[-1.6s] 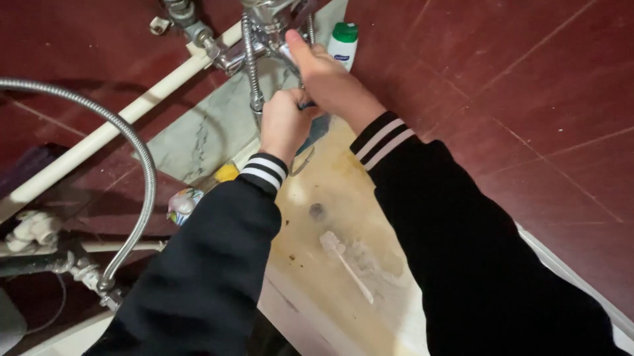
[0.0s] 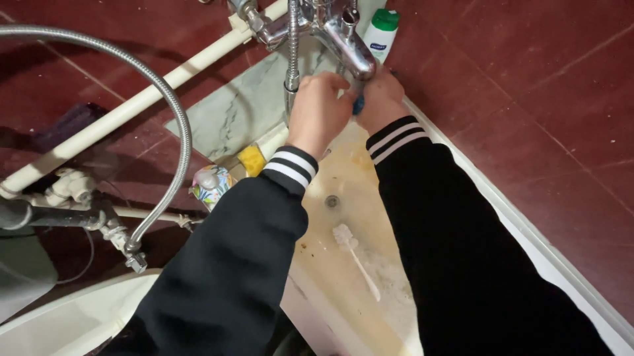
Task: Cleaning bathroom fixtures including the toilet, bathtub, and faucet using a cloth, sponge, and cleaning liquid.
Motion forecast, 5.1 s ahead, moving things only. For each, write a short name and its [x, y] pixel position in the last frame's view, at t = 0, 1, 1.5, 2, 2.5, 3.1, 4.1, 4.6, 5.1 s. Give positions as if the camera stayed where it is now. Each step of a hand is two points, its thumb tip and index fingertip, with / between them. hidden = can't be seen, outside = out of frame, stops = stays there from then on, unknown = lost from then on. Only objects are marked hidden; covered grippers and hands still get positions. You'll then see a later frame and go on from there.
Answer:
blue sponge cloth: [359, 102] [348, 108] [373, 143] [395, 166] [397, 180] [310, 242] [52, 300] [56, 296] outside
left hand: [351, 93]/[346, 90] [335, 32]/outside [346, 58]/outside [355, 186]/[358, 143] [395, 179]/[392, 173] [305, 244]/[286, 235] [66, 317]/[66, 305] [53, 321]/[56, 307] outside
right hand: [380, 68]/[368, 72] [361, 80]/[354, 87] [356, 127]/[365, 125] [382, 160]/[393, 181] [387, 173]/[400, 194] [312, 232]/[320, 205] [84, 300]/[69, 299] [77, 297]/[57, 293] [16, 342]/outside

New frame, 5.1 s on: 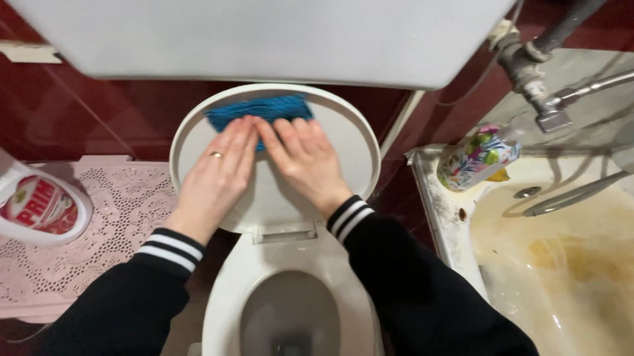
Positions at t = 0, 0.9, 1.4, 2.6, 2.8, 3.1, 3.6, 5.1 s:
blue sponge cloth: [260, 116] [318, 170] [227, 200] [293, 211] [339, 196] [319, 217] [282, 224] [244, 219]
left hand: [246, 145]/[259, 128] [310, 180]/[323, 169] [225, 220]/[230, 210] [287, 228]/[293, 220] [329, 216]/[333, 207] [318, 225]/[322, 218] [280, 229]/[283, 226] [232, 233]/[237, 224]
right hand: [275, 140]/[261, 125] [333, 180]/[332, 170] [242, 211]/[228, 205] [300, 222]/[294, 216] [340, 206]/[334, 199] [334, 219]/[334, 219] [302, 233]/[294, 223] [243, 225]/[239, 220]

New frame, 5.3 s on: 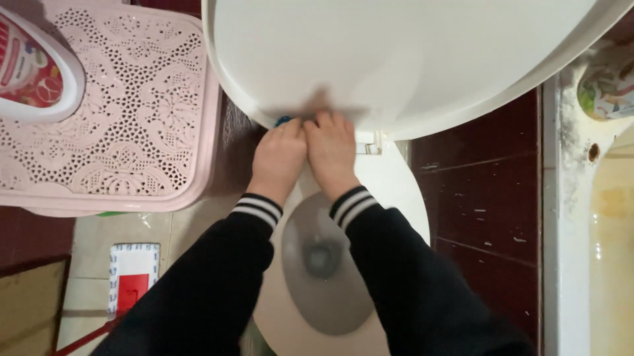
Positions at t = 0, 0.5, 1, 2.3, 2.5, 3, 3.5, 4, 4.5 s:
blue sponge cloth: [287, 122] [280, 158] [405, 178] [298, 338] [339, 252] [400, 246] [364, 305] [268, 311] [309, 313]
left hand: [295, 136]/[299, 131] [285, 190]/[285, 170] [407, 194]/[416, 184] outside/[300, 340] [337, 289]/[344, 257] [391, 261]/[399, 258] [355, 321]/[366, 316] [262, 321]/[274, 318] [283, 311]/[289, 293]
right hand: [306, 132]/[305, 132] [293, 166]/[285, 160] [414, 219]/[418, 192] [313, 345]/[307, 339] [352, 260]/[356, 255] [415, 262]/[411, 254] [373, 328]/[369, 305] [278, 322]/[279, 307] [346, 334]/[336, 318]

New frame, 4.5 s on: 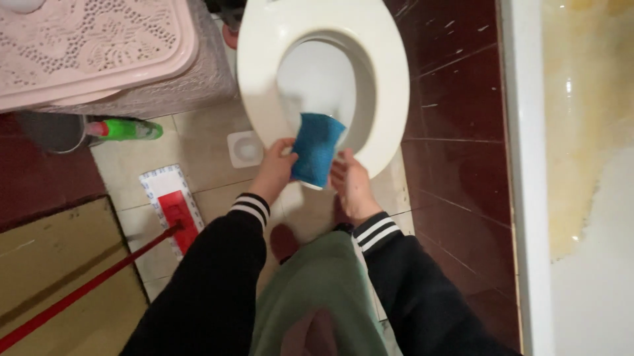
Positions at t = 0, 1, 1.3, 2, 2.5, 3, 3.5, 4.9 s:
blue sponge cloth: [316, 149] [425, 118] [507, 69] outside outside outside outside outside
white toilet seat: [324, 84] [322, 96] [333, 85] outside outside outside outside outside
left hand: [295, 155]/[296, 142] [281, 168]/[288, 174] [261, 144]/[268, 151] outside outside outside outside outside
right hand: [348, 149]/[339, 148] [445, 98]/[437, 104] [512, 44]/[513, 59] outside outside outside outside outside

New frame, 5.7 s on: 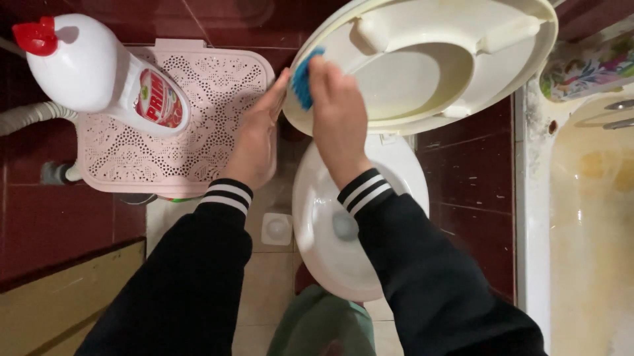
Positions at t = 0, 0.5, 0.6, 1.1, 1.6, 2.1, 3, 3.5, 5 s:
blue sponge cloth: [307, 79] [304, 148] [312, 153] [346, 131] [393, 140] [322, 143] outside outside outside
white toilet seat: [416, 74] [389, 95] [389, 95] [389, 95] [389, 95] [389, 95] [389, 95] [389, 95] hidden
left hand: [278, 111]/[290, 72] [272, 125]/[273, 91] [276, 150]/[273, 113] [290, 205]/[290, 174] [326, 196]/[332, 165] [317, 196]/[321, 163] outside outside outside
right hand: [322, 88]/[317, 57] [301, 146]/[292, 137] [311, 150]/[299, 142] [341, 138]/[326, 129] [403, 148]/[405, 131] [328, 153]/[325, 135] outside outside outside

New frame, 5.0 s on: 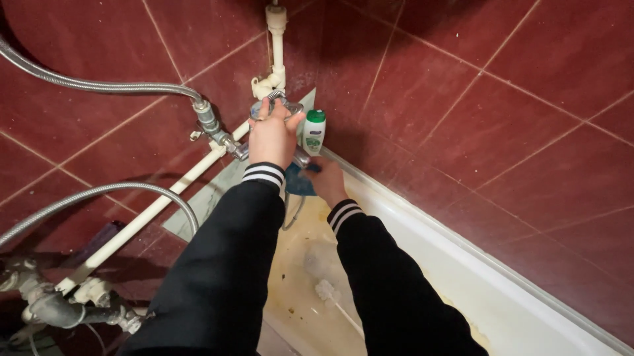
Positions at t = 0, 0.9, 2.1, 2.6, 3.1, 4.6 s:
blue sponge cloth: [301, 179] [297, 189] [297, 176] [303, 179] [310, 180] outside
left hand: [303, 114]/[282, 101] [296, 180]/[288, 178] [292, 129]/[279, 111] [277, 123]/[286, 105] [283, 143]/[297, 107] outside
right hand: [303, 171]/[307, 159] [296, 168]/[303, 158] [289, 170]/[298, 166] [308, 159]/[304, 163] [294, 183]/[304, 175] outside/[231, 345]

